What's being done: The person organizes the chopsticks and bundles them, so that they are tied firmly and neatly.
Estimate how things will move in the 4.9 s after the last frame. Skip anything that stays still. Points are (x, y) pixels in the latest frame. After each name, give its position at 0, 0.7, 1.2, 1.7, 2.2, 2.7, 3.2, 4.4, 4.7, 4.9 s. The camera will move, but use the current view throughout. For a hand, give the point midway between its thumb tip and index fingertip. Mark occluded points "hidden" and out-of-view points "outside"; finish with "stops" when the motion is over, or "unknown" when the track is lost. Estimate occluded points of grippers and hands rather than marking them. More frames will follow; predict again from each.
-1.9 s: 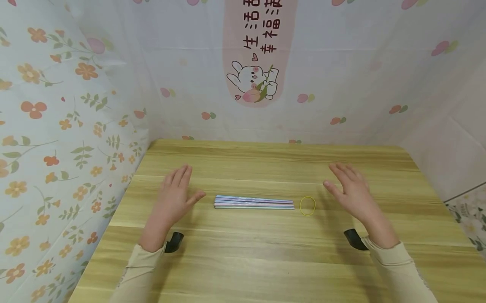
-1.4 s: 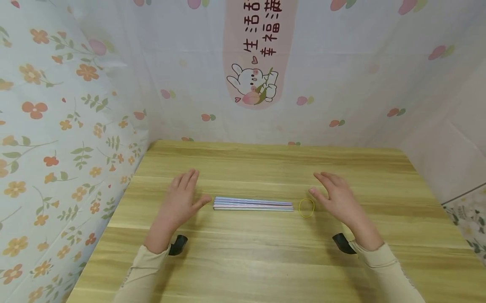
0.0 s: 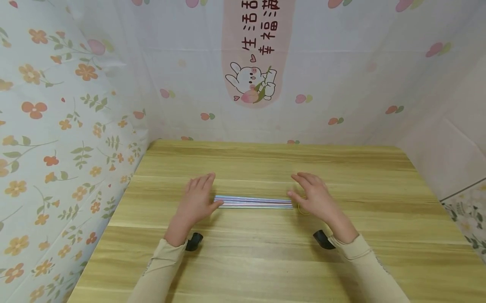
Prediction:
left hand: (221, 189) (228, 196) (231, 197) (230, 200) (229, 202) (229, 204) (229, 204) stops
right hand: (293, 185) (281, 194) (276, 200) (275, 203) (275, 204) stops

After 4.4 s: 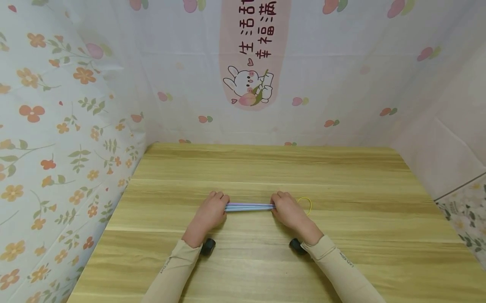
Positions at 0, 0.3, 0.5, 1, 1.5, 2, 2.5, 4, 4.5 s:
left hand: (227, 208) (228, 210) (228, 210) (228, 210) (229, 205) (226, 198) stops
right hand: (275, 209) (275, 208) (276, 209) (278, 206) (280, 203) (286, 200) (285, 203) (283, 197) (282, 199)

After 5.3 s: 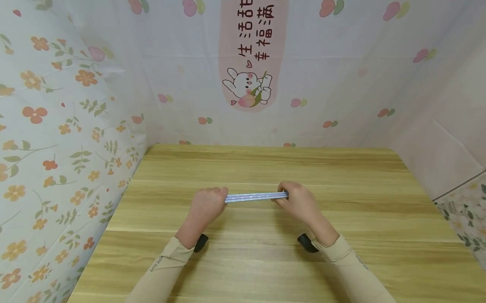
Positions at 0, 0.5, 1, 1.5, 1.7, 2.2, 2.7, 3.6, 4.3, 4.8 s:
left hand: (222, 199) (222, 199) (223, 199) (222, 196) (223, 194) (222, 190) (222, 186) (224, 184) stops
right hand: (279, 199) (283, 181) (280, 184) (278, 183) (279, 181) (288, 170) (289, 171) (287, 175) stops

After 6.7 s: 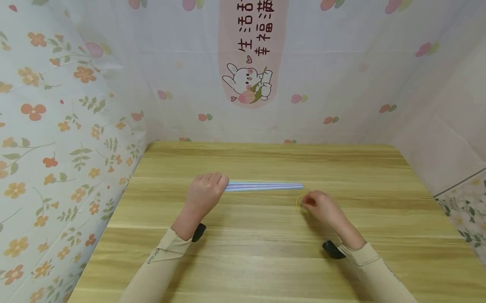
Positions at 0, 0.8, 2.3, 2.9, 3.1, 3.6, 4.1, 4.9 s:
yellow rubber band: (303, 204) (304, 204) (302, 202) (305, 194) (305, 191) (303, 185) (297, 183) (289, 186)
right hand: (307, 205) (308, 214) (306, 206) (311, 187) (311, 181) (308, 176) (303, 176) (291, 184)

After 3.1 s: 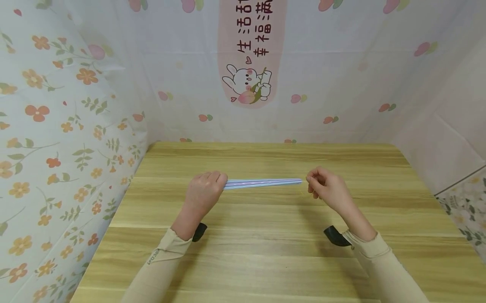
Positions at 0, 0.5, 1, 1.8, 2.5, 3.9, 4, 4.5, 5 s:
yellow rubber band: (304, 189) (301, 184) (296, 182) (288, 184) (284, 187) (279, 191) (282, 189) (288, 185) (293, 183)
right hand: (310, 180) (307, 175) (303, 175) (290, 183) (285, 193) (278, 194) (283, 191) (295, 180) (303, 178)

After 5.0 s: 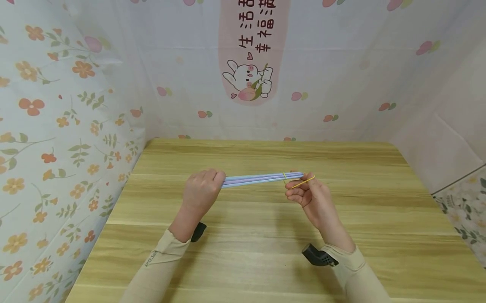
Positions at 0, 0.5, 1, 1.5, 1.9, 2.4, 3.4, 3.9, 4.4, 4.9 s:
right hand: (305, 176) (298, 176) (291, 179) (294, 181) (294, 183) (297, 187) (296, 184) (305, 181) (313, 177) (306, 181)

